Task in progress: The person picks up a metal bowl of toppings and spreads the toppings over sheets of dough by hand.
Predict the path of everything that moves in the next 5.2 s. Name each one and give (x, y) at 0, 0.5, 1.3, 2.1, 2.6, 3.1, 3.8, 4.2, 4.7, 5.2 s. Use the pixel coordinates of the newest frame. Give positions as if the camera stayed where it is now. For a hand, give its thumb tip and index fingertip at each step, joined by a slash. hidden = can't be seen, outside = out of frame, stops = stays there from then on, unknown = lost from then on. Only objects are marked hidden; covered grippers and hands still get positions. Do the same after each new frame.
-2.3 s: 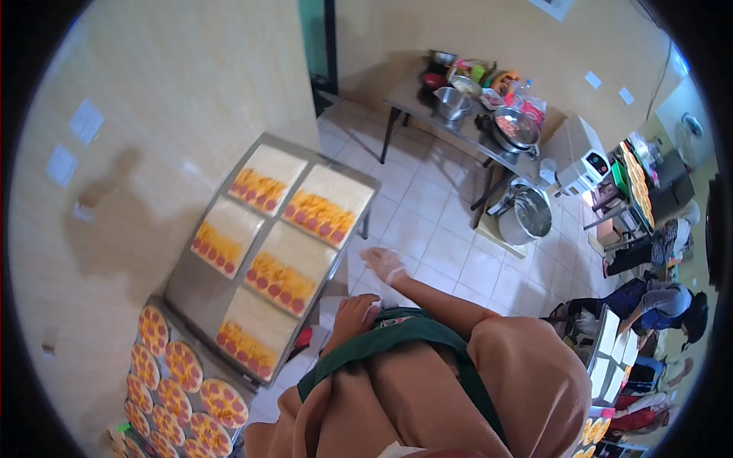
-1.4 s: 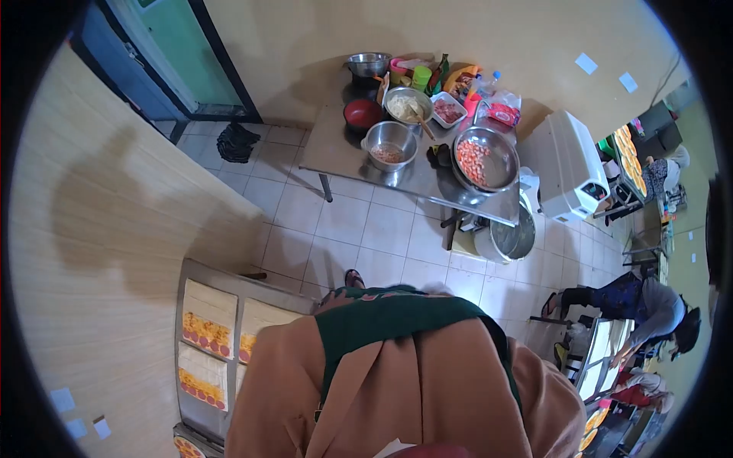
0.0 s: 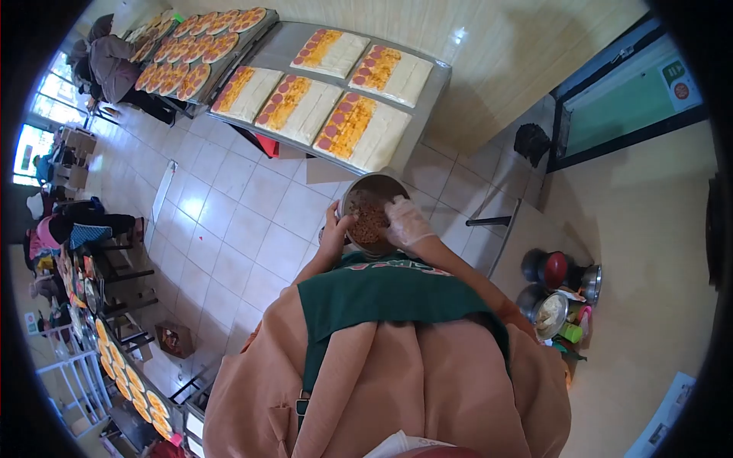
metal bowl of toppings: (374, 213) (347, 198) (299, 154) (279, 139) (273, 136) stops
left hand: (353, 219)/(341, 204) (308, 182)/(297, 173) (270, 123)/(262, 127) (246, 107)/(242, 113) (240, 107)/(235, 115) (239, 109)/(235, 117) (235, 113)/(228, 122) (237, 114)/(230, 122) stops
right hand: (382, 226)/(386, 206) (318, 183)/(326, 182) (358, 152)/(358, 154) (372, 147)/(374, 149) (382, 139)/(385, 141) (383, 127)/(390, 130) (392, 113)/(397, 116) (389, 105)/(395, 110) (391, 110)/(397, 116) (390, 125)/(393, 130)

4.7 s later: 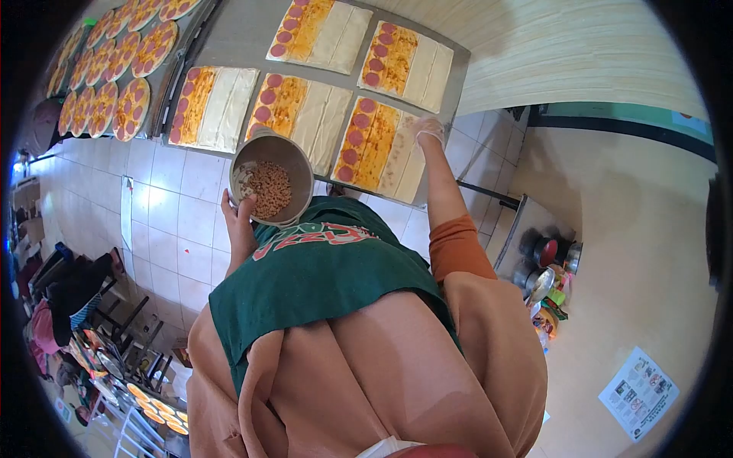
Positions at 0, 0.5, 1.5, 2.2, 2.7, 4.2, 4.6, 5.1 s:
metal bowl of toppings: (271, 180) (274, 177) (341, 164) (331, 168) (312, 164) (294, 158) (285, 158) (280, 156)
left hand: (250, 196)/(231, 189) (252, 194)/(232, 187) (326, 175)/(299, 149) (317, 175)/(291, 158) (293, 175)/(271, 161) (274, 170)/(255, 156) (265, 173)/(246, 161) (258, 173)/(239, 162)
right hand: (415, 121)/(420, 125) (414, 137)/(415, 141) (332, 173)/(336, 162) (406, 160)/(406, 158) (401, 173)/(404, 180) (401, 168)/(401, 175) (409, 136)/(411, 141) (410, 126)/(414, 129)

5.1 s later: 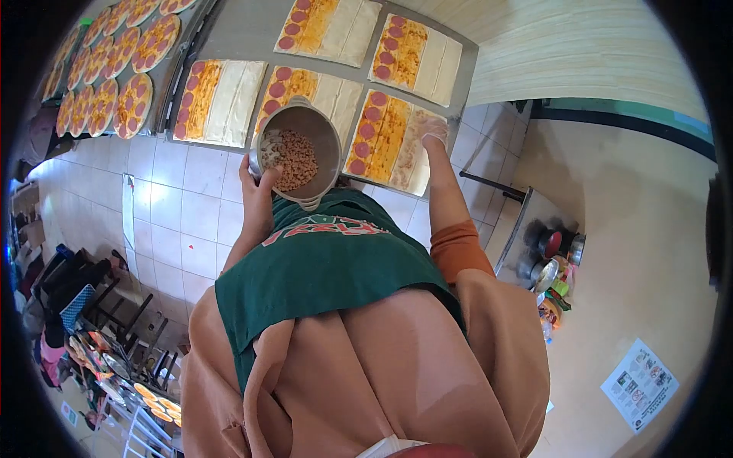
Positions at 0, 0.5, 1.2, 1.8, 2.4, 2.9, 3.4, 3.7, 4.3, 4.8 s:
metal bowl of toppings: (297, 151) (302, 151) (304, 155) (302, 157) (306, 157) (304, 157) (333, 155) (345, 157) (332, 158) (326, 157)
left hand: (276, 168)/(253, 157) (283, 166)/(260, 155) (285, 171)/(261, 156) (283, 173)/(260, 159) (285, 175)/(262, 160) (285, 173)/(260, 158) (314, 168)/(290, 146) (330, 168)/(302, 141) (317, 166)/(290, 148) (307, 170)/(281, 152)
right hand: (420, 119)/(424, 122) (423, 113)/(426, 119) (414, 128)/(419, 130) (411, 149)/(414, 151) (424, 142)/(425, 146) (424, 149)/(426, 151) (328, 174)/(331, 166) (351, 167)/(351, 160) (408, 158)/(411, 164) (428, 136)/(429, 138)

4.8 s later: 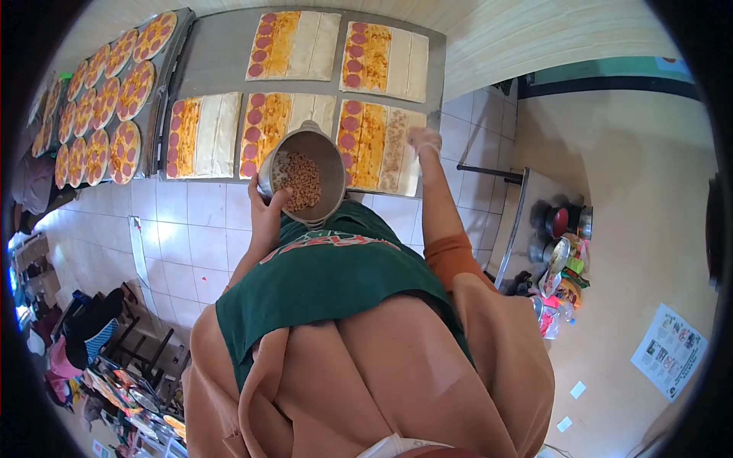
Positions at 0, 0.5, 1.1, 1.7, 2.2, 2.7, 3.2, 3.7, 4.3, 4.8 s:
metal bowl of toppings: (304, 174) (294, 174) (335, 137) (335, 107) (330, 86) (328, 83) (328, 82) (333, 77) (335, 84) (332, 90)
left hand: (285, 190)/(262, 177) (277, 194)/(253, 186) (317, 150)/(292, 135) (320, 111)/(298, 110) (314, 92)/(292, 94) (309, 91)/(292, 91) (308, 89)/(290, 92) (311, 86)/(295, 86) (312, 92)/(295, 91) (312, 97)/(294, 96)
right hand: (410, 135)/(412, 137) (398, 108)/(401, 111) (327, 142)/(328, 138) (402, 82)/(402, 86) (400, 64)/(406, 68) (401, 43)/(406, 47) (402, 28)/(406, 33) (408, 34)/(414, 37) (408, 53)/(411, 56) (406, 77)/(407, 78)

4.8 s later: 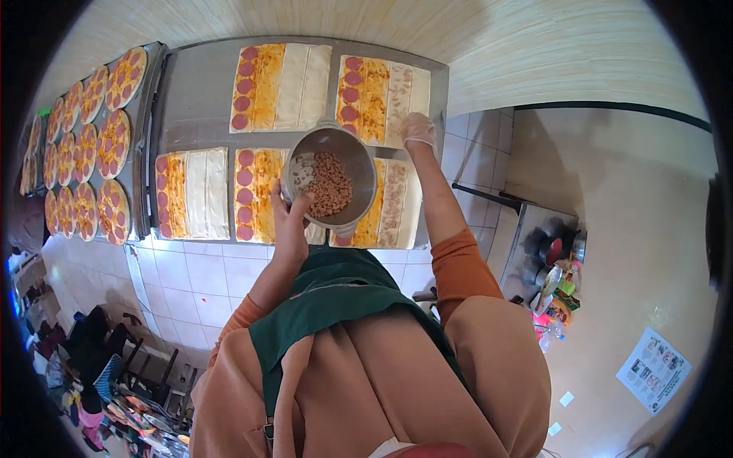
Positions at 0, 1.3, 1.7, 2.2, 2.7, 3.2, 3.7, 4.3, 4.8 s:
metal bowl of toppings: (329, 176) (332, 156) (328, 150) (323, 149) (322, 152) (323, 158) (318, 158) (318, 148) (319, 148)
left hand: (308, 195)/(286, 178) (324, 172)/(292, 165) (317, 168)/(287, 163) (308, 169)/(279, 163) (306, 172)/(279, 165) (307, 180)/(279, 170) (302, 182)/(276, 171) (300, 171)/(274, 163) (299, 169)/(276, 160)
right hand: (406, 124)/(407, 124) (397, 139)/(396, 142) (403, 124)/(403, 125) (410, 100)/(411, 104) (410, 103)/(412, 106) (406, 136)/(406, 138) (407, 123)/(409, 127) (407, 139)/(409, 140) (407, 75)/(408, 80)

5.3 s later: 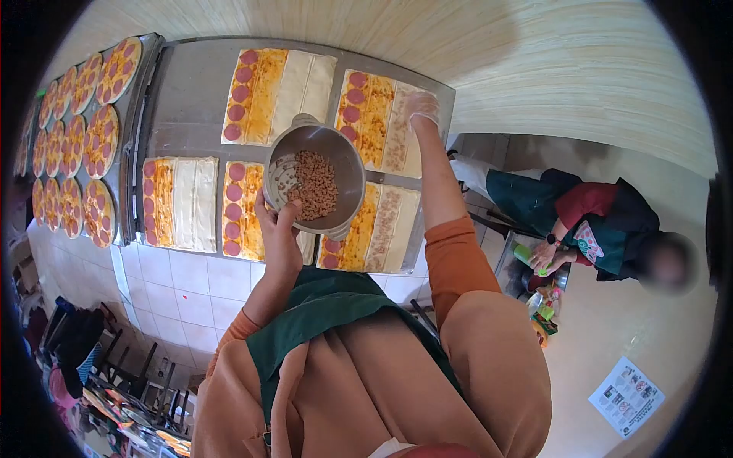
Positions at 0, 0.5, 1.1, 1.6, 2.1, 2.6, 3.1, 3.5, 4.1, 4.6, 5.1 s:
metal bowl of toppings: (315, 177) (323, 177) (351, 174) (323, 172) (323, 171) (323, 174) (317, 179) (315, 178) (308, 166) stops
left hand: (294, 203)/(269, 185) (308, 201)/(277, 184) (352, 196)/(304, 172) (317, 193)/(278, 182) (312, 194)/(276, 182) (310, 198)/(276, 183) (305, 203)/(272, 187) (302, 202)/(269, 186) (292, 191)/(263, 176) (298, 186)/(267, 173) (299, 187)/(268, 175)
right hand: (407, 101)/(413, 104) (393, 120)/(391, 118) (352, 182)/(352, 177) (409, 126)/(409, 128) (409, 109)/(413, 109) (402, 133)/(407, 133) (404, 136)/(402, 135) (413, 134)/(413, 132) (408, 86)/(406, 85) (414, 87)/(415, 88) (418, 85)/(417, 85)

